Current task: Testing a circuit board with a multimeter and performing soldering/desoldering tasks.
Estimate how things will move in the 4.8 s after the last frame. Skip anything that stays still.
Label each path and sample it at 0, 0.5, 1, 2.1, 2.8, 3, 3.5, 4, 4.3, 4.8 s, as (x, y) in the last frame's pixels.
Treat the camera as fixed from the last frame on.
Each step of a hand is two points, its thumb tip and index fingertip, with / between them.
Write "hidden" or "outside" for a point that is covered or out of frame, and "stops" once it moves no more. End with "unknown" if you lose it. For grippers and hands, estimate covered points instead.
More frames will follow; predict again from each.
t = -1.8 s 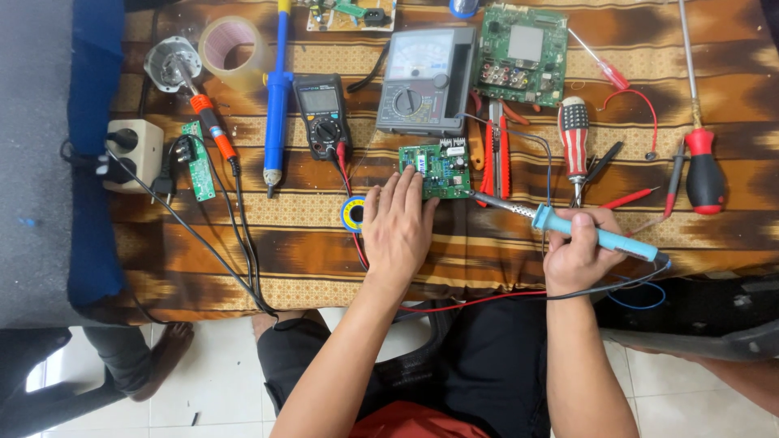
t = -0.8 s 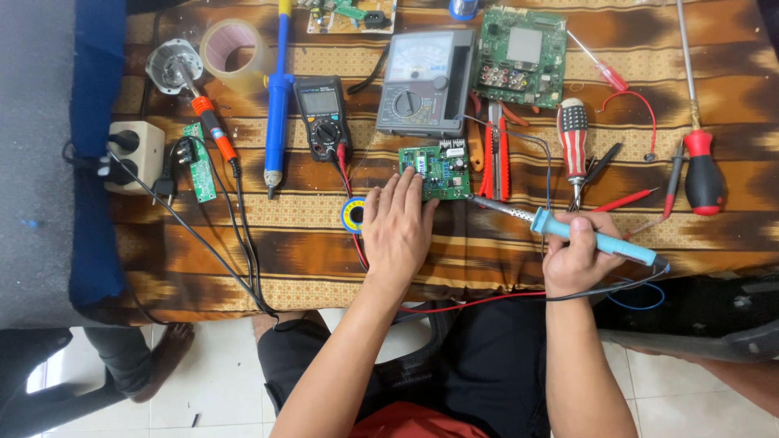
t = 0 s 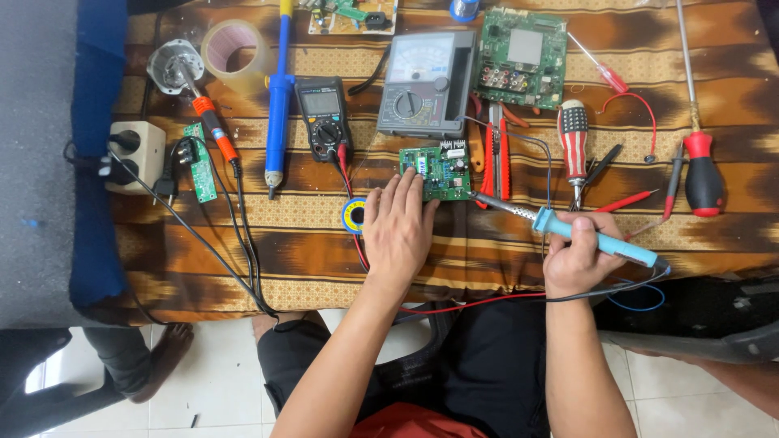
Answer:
light blue soldering iron: (559, 226) (557, 226) (554, 226) (557, 226) (560, 222) (557, 220) (553, 215) (550, 214) (549, 214) (560, 216)
right hand: (579, 219)/(562, 215) (575, 218)/(559, 215) (571, 219)/(555, 214) (574, 220)/(558, 216) (584, 214)/(560, 211) (581, 211)/(558, 209) (575, 204)/(552, 203) (572, 202)/(549, 201) (569, 203)/(549, 201) (585, 207)/(562, 203)

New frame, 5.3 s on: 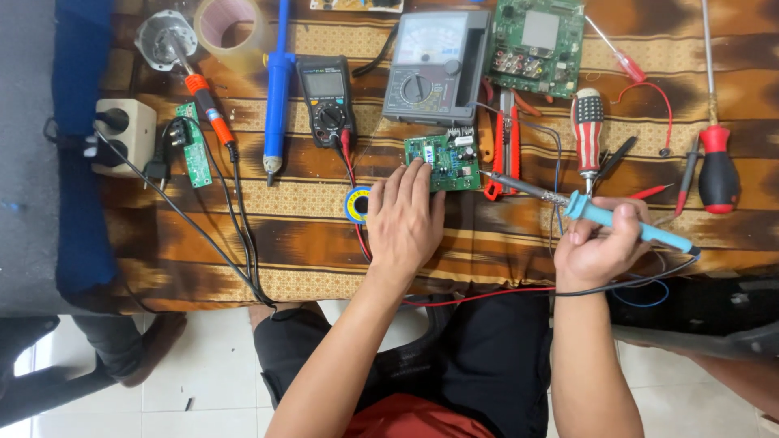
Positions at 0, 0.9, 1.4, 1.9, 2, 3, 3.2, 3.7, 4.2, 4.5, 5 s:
light blue soldering iron: (592, 213) (584, 221) (588, 237) (527, 266) (509, 268) (546, 267) (540, 260) (539, 264) (540, 260) (540, 260) (548, 256)
blue solder spool with yellow label: (359, 204) (359, 204) (359, 204) (430, 283) (450, 295) (424, 229) (432, 221) (435, 225) (439, 222) (439, 223) (397, 233)
left hand: (441, 190)/(427, 164) (437, 193)/(429, 166) (397, 214)/(354, 172) (450, 282)/(447, 261) (468, 293)/(469, 281) (447, 214)/(441, 217) (450, 210)/(441, 215) (453, 210)/(442, 216) (457, 209)/(444, 212) (456, 209)/(445, 211) (412, 213)/(407, 214)
right hand: (624, 211)/(600, 212) (617, 223)/(595, 213) (593, 268)/(596, 227) (510, 288)/(520, 262) (492, 287)/(498, 270) (551, 277)/(546, 251) (545, 268)/(539, 247) (548, 273)/(545, 248) (551, 271)/(549, 247) (552, 272)/(549, 248) (541, 279)/(548, 253)

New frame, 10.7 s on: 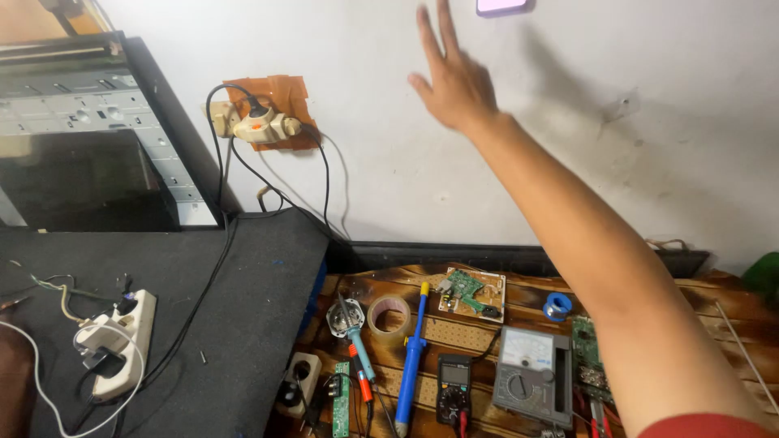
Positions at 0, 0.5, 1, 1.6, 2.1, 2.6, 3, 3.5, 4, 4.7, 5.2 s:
light blue soldering iron: (357, 341) (357, 341) (357, 341) (357, 341) (357, 341) (357, 341) (357, 341) (357, 340) (359, 325) outside outside
right hand: (410, 78)/(421, 10) outside outside outside outside outside outside (375, 372)/(357, 373) (372, 337)/(368, 340) outside outside

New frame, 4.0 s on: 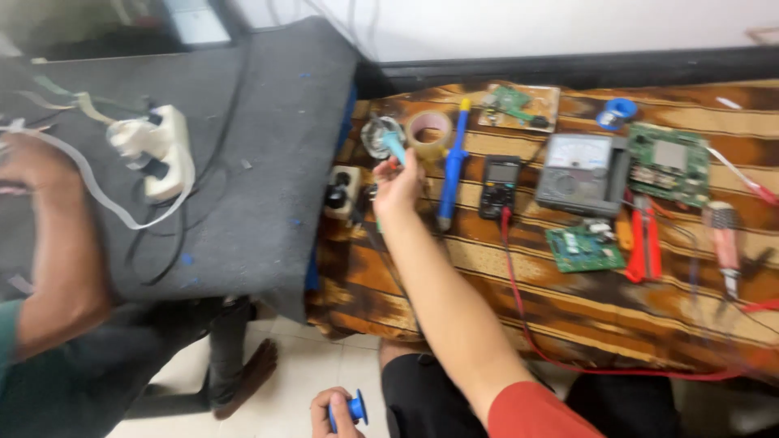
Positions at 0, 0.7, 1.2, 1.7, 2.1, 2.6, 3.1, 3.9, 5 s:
light blue soldering iron: (394, 145) (749, 298) (714, 316) (711, 333) (697, 330) (685, 328) (682, 324) (682, 325) (688, 327)
blue solder spool with yellow label: (349, 410) (526, 317) (557, 279) (577, 286) (578, 285) (580, 286) (581, 284) (586, 284) (592, 284)
left hand: (335, 395)/(348, 401) (539, 300)/(531, 302) (578, 267)/(572, 266) (598, 267)/(593, 268) (596, 266)/(591, 267) (598, 266)/(593, 268) (598, 266)/(593, 268) (603, 262)/(596, 268) (611, 262)/(602, 268)
right hand: (410, 150)/(406, 154) (775, 304)/(768, 300) (739, 314)/(728, 310) (726, 328)/(717, 323) (710, 326)/(703, 322) (698, 325)/(696, 323) (679, 317)/(681, 317) (675, 327)/(675, 319) (681, 328)/(681, 322)

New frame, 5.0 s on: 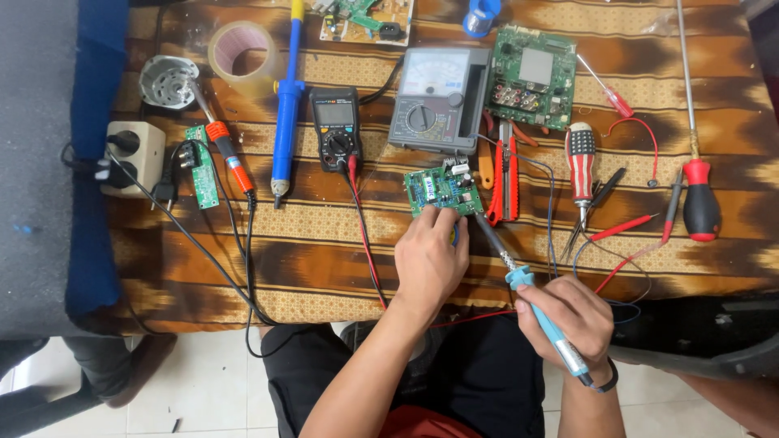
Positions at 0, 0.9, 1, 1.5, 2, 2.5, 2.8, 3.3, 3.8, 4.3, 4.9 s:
light blue soldering iron: (528, 291) (527, 291) (539, 291) (572, 260) (565, 254) (570, 247) (570, 232) (573, 245) (488, 189) (479, 193) (459, 172)
blue solder spool with yellow label: (455, 235) (456, 236) (443, 242) (421, 258) stops
roll of clear packing tape: (243, 56) (243, 56) (243, 56) (243, 56) (243, 56) (235, 50) (238, 43) (286, 135) (360, 193) (356, 201) (343, 208)
left hand: (462, 218)/(453, 225) (461, 218)/(452, 226) (449, 226)/(439, 235) (440, 254)/(408, 225) (390, 262)/(375, 242) (239, 85)/(248, 59) (239, 74)/(246, 65) (302, 183)/(296, 161) (366, 230)/(363, 210) (360, 236)/(359, 217) (347, 243)/(347, 224)
right hand: (519, 296)/(520, 288) (516, 297)/(518, 288) (530, 302)/(534, 288) (571, 297)/(579, 254) (560, 291)/(572, 256) (552, 273)/(571, 245) (543, 255)/(557, 233) (542, 265)/(552, 249) (460, 231)/(470, 196) (472, 222)/(462, 209) (471, 197)/(449, 183)

